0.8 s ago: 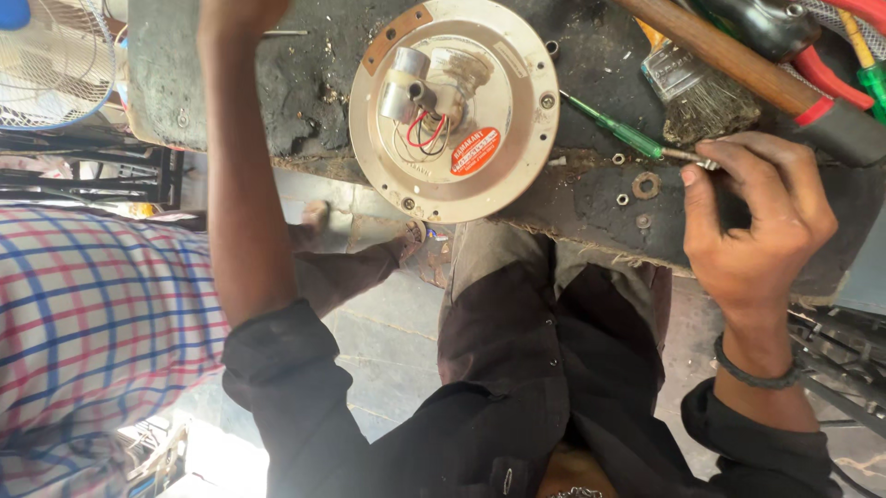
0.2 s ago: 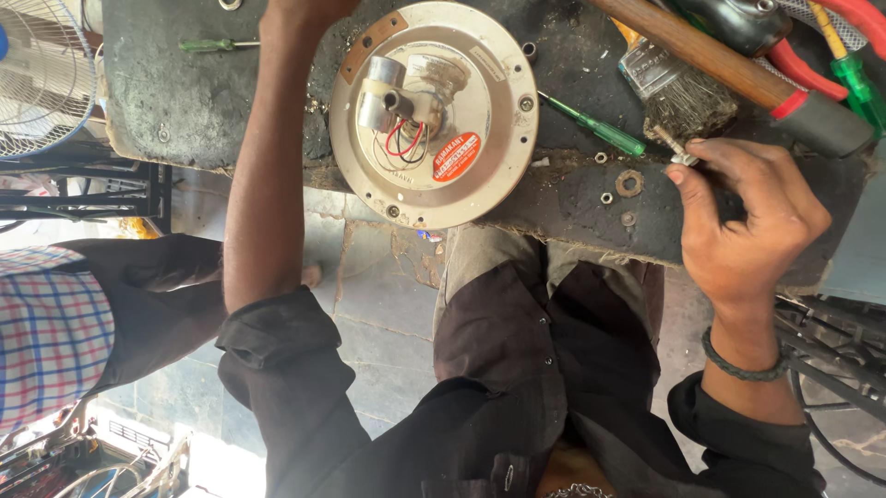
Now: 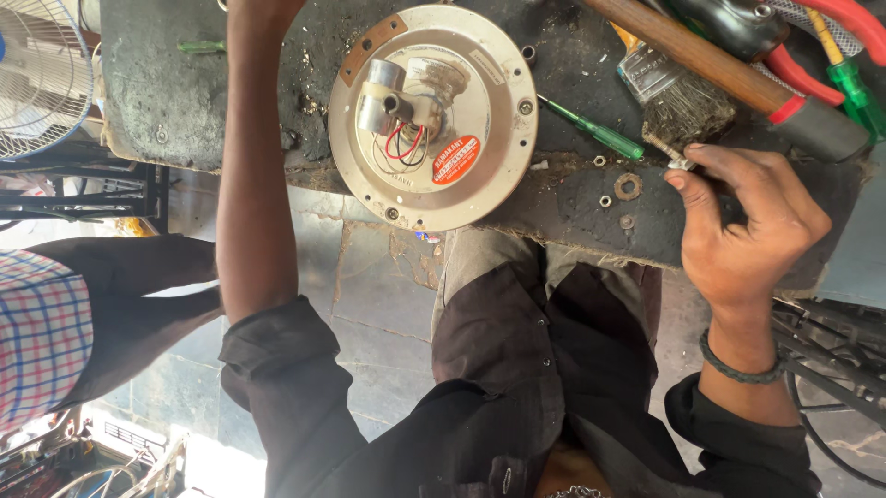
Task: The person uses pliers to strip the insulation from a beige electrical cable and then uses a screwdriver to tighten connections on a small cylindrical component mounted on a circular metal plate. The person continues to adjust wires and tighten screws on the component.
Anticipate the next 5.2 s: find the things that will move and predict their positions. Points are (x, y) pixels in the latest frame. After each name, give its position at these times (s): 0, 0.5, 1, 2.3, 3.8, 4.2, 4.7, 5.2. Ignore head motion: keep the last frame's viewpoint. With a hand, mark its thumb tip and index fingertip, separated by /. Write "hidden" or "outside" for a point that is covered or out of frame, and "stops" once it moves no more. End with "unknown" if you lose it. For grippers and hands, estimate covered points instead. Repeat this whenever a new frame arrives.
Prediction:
silver cylindrical capacitor with wires: (379, 95) (379, 95) (379, 95) (396, 98) (442, 59) (442, 59) (440, 52) (399, 82)
right hand: (675, 167)/(698, 158) (676, 170)/(696, 158) (679, 171)/(704, 156) (420, 96)/(420, 87) (639, 179)/(647, 164) (684, 144)/(685, 140) (671, 162)/(673, 150) (676, 159)/(680, 149)

